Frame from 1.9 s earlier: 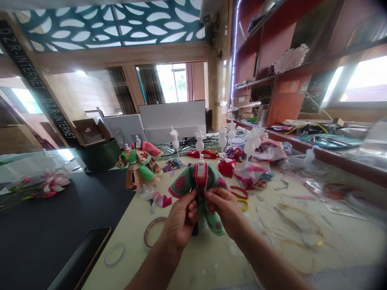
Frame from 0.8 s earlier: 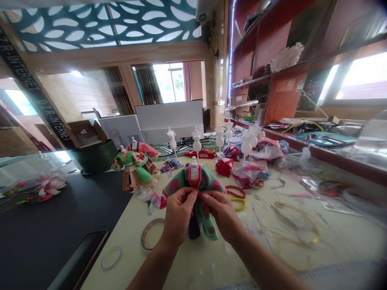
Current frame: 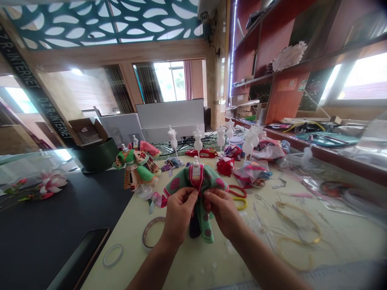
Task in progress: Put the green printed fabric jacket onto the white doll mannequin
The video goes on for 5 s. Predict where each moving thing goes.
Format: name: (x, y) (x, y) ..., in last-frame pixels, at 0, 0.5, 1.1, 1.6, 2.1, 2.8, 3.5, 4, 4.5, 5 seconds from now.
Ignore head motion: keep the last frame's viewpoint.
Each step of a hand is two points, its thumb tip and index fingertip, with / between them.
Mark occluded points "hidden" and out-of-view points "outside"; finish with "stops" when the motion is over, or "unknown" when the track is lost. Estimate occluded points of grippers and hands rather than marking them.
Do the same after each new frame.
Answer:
left hand: (200, 190)/(199, 194) (201, 190)/(200, 195) (197, 195)/(196, 201) (196, 193)/(188, 205) (197, 193)/(186, 205) (201, 197)/(195, 204) (203, 196)/(196, 204) (202, 195)/(197, 203) (191, 194)/(187, 197) (190, 178)/(185, 162)
right hand: (205, 192)/(207, 200) (209, 193)/(210, 197) (208, 193)/(210, 197) (207, 194)/(210, 198) (206, 194)/(209, 198) (203, 195)/(206, 198) (204, 195)/(207, 198) (205, 195)/(207, 198) (207, 192)/(209, 203) (218, 184)/(221, 173)

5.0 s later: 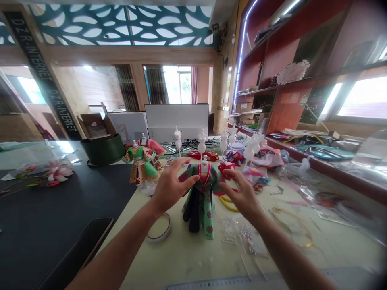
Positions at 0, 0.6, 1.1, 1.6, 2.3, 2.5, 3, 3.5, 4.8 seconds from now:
left hand: (197, 175)/(193, 160) (209, 178)/(209, 163) (206, 177)/(204, 160) (174, 181)/(175, 189) (173, 173)/(173, 173) (173, 170)/(173, 169) (174, 168)/(175, 166) (174, 174)/(174, 174) (201, 176)/(202, 162)
right hand: (221, 183)/(223, 173) (239, 177)/(236, 171) (232, 184)/(230, 184) (228, 184)/(225, 183) (247, 171)/(240, 165) (249, 168)/(242, 163) (250, 173)/(245, 165) (242, 182)/(239, 176) (208, 175)/(205, 163)

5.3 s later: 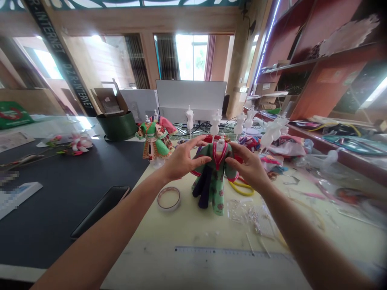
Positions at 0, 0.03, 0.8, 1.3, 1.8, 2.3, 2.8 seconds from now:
green printed doll jacket: (217, 168) (217, 168) (217, 169) (217, 169) (216, 167) (214, 162) (204, 155)
white doll mannequin with dark skirt: (213, 174) (213, 175) (214, 175) (214, 175) (212, 174) (210, 168) (202, 160)
left hand: (211, 159)/(207, 135) (210, 158)/(205, 135) (140, 198)/(141, 194) (198, 186)/(193, 170) (187, 173)/(186, 164) (172, 168)/(174, 166) (169, 166)/(171, 165)
right hand: (226, 159)/(227, 143) (227, 159)/(228, 142) (214, 231)/(205, 226) (234, 189)/(234, 183) (222, 139)/(220, 138) (216, 134)/(214, 136) (205, 130)/(205, 132)

